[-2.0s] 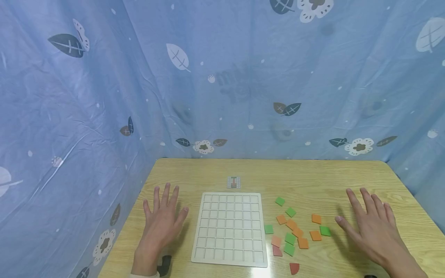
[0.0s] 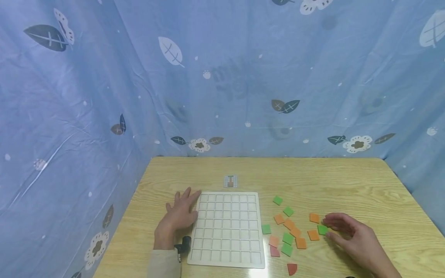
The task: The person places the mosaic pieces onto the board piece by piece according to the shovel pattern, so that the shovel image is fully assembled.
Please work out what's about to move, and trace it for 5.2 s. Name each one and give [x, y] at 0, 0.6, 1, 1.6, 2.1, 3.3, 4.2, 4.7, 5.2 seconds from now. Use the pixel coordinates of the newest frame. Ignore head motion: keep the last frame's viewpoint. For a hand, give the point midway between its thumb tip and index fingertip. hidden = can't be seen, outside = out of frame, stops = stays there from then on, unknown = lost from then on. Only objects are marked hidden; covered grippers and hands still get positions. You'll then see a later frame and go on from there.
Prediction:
green square mosaic tile: [323, 229] [323, 229] [323, 229] [323, 222] [290, 198] [224, 191] [219, 198] stops
right hand: [326, 228] [327, 230] [326, 230] [327, 222] [295, 198] [226, 191] [220, 196] [220, 197] [234, 202]

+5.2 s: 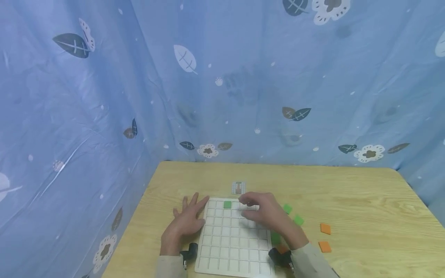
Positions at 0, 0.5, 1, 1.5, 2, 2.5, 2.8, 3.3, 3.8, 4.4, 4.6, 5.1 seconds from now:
orange square mosaic tile: [325, 229] [325, 229] [325, 229] [325, 229] [325, 229] [325, 228] [326, 228] [326, 227] [326, 227] [321, 220] [314, 215] [294, 208]
right hand: [242, 208] [281, 215] [313, 222] [332, 227] [329, 225] [328, 228] [328, 229] [328, 227] [329, 226] [324, 220] [318, 215] [297, 209]

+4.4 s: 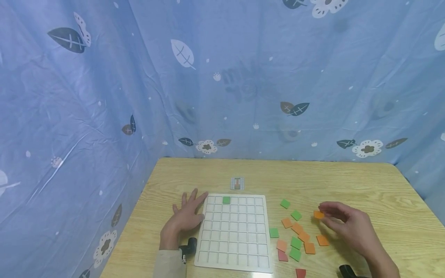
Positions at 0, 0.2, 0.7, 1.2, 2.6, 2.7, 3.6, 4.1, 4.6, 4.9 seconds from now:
orange square mosaic tile: [318, 215] [312, 210] [292, 203] [271, 202] [237, 205] [236, 205] stops
right hand: [322, 215] [315, 210] [295, 204] [274, 202] [238, 205] [237, 205] [235, 208] [234, 208] [238, 205] [248, 207]

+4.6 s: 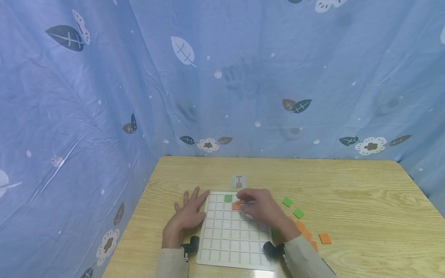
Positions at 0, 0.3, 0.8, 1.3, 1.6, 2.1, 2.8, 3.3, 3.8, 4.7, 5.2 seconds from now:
orange square mosaic tile: [325, 239] [325, 239] [325, 239] [325, 239] [325, 239] [325, 239] [326, 238] [326, 236] [313, 220] [272, 206] [253, 203]
right hand: [240, 204] [250, 206] [277, 216] [309, 229] [322, 234] [327, 240] [326, 240] [328, 238] [316, 222] [274, 205] [257, 203]

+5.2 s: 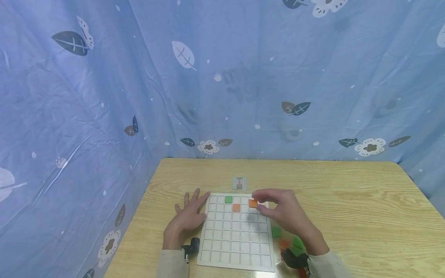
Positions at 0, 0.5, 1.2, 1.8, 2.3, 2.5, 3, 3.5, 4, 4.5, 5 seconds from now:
orange square mosaic tile: [253, 203] [242, 208] [236, 215] stops
right hand: [257, 204] [244, 208] [236, 214] [236, 216] [235, 215] [235, 215] [250, 222] [278, 232] [306, 239] [318, 245] [315, 247]

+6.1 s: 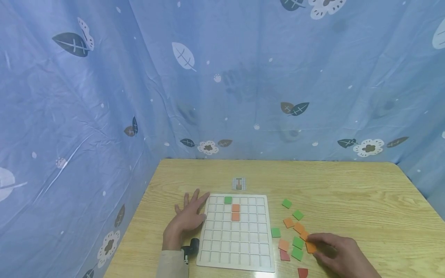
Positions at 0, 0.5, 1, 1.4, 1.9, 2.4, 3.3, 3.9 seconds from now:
orange square mosaic tile: [311, 248] [311, 248] [310, 247] [306, 238] [286, 223] [263, 216] [240, 219] [236, 224]
right hand: [312, 251] [312, 251] [312, 250] [309, 240] [288, 226] [266, 219] [243, 221] [237, 225]

